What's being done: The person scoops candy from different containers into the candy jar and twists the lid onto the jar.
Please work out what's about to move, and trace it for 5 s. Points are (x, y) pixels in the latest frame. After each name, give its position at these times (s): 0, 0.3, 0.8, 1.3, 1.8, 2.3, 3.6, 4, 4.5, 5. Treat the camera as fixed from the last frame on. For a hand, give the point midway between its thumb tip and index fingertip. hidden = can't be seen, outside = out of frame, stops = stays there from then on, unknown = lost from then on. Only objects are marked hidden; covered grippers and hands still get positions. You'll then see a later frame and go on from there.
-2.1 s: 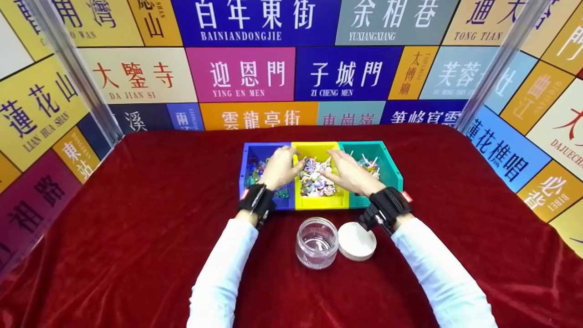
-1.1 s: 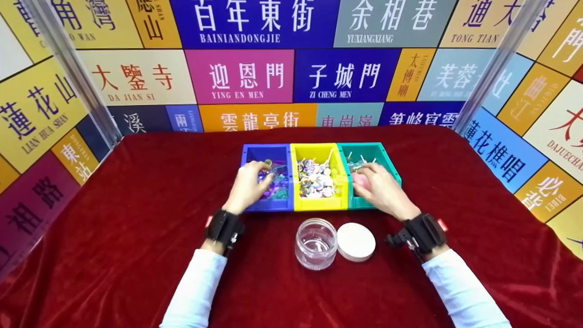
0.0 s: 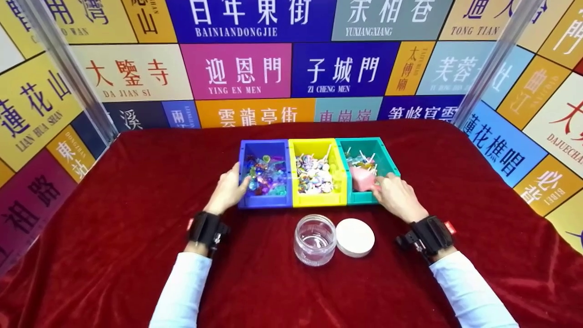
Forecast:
pink plastic scoop: (363, 179) (364, 179) (375, 166) (375, 169) (373, 168) (368, 172) (362, 170) (364, 168) (368, 168) (369, 169)
right hand: (380, 183) (384, 185) (391, 166) (386, 170) (388, 174) (386, 173) (377, 172) (378, 174) (385, 173) (389, 175)

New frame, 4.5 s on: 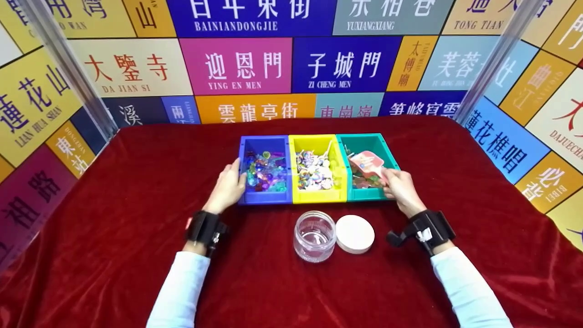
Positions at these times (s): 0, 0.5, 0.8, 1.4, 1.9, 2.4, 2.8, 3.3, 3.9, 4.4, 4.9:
pink plastic scoop: (369, 164) (369, 166) (372, 166) (363, 179) (349, 194) (345, 208) (346, 210) (345, 213) (345, 213) (344, 213) (343, 208)
left hand: (249, 161) (257, 158) (274, 165) (305, 201) (317, 224) (319, 230) stops
right hand: (385, 170) (389, 171) (393, 171) (388, 183) (379, 197) (378, 208) (371, 207) stops

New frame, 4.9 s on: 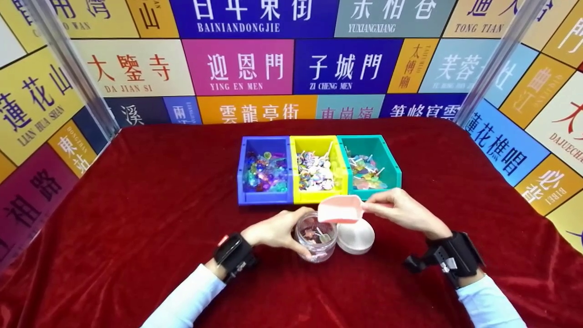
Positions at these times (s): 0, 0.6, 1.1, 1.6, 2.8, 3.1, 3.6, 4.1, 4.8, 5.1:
pink plastic scoop: (343, 209) (341, 182) (331, 172) (328, 174) (325, 178) (322, 178) (319, 179) (315, 175) stops
left hand: (320, 230) (299, 191) (263, 163) (247, 164) stops
right hand: (369, 207) (361, 182) (348, 169) (346, 171) (334, 171) (340, 171) (336, 172) (330, 176) (323, 171) (328, 175)

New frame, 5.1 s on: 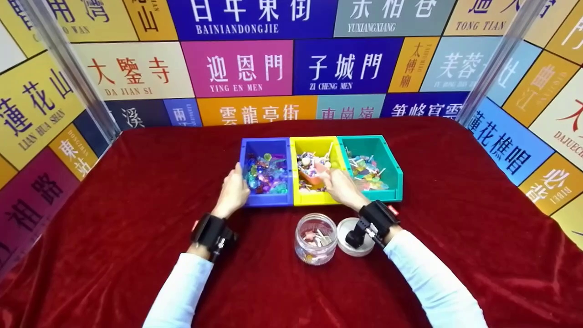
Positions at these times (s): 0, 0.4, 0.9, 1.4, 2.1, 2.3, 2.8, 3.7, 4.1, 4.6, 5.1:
pink plastic scoop: (315, 173) (316, 172) (317, 172) (320, 168) (330, 170) (332, 173) (336, 197) (340, 217) stops
left hand: (247, 168) (247, 169) (247, 168) (248, 168) (271, 161) (287, 171) (315, 209) (320, 227) stops
right hand: (328, 177) (331, 176) (331, 174) (336, 173) (352, 175) (355, 177) (364, 195) (366, 212) stops

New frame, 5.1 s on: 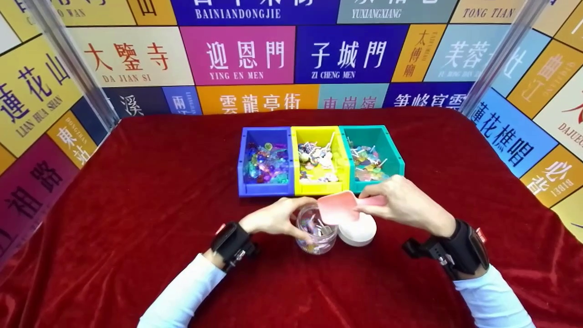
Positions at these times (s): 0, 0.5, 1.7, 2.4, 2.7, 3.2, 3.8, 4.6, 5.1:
pink plastic scoop: (342, 207) (343, 205) (307, 167) (278, 169) (274, 171) (271, 172) (266, 172) (262, 165) (263, 163)
left hand: (320, 217) (321, 218) (249, 152) (248, 156) stops
right hand: (364, 205) (367, 203) (329, 166) (294, 162) (289, 156) (284, 157) (274, 169) (274, 159) (274, 160)

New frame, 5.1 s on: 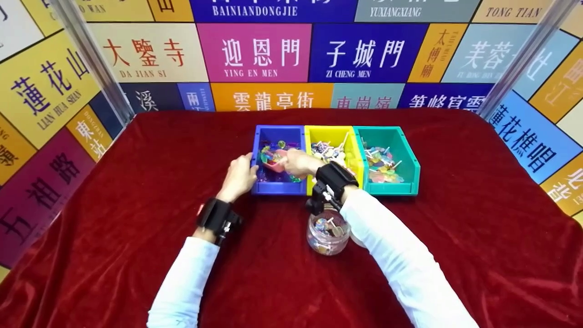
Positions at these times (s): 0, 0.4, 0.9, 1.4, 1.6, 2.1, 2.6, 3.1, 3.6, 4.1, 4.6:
pink plastic scoop: (275, 161) (276, 160) (283, 154) (291, 147) (297, 145) (318, 159) (340, 184) (351, 204) (356, 211) stops
left hand: (261, 155) (261, 155) (262, 156) (261, 155) (261, 155) (279, 152) (312, 178) (329, 205) (333, 217) stops
right hand: (286, 158) (288, 163) (302, 159) (311, 152) (318, 150) (341, 164) (365, 189) (378, 205) (383, 208) (381, 209) (378, 212)

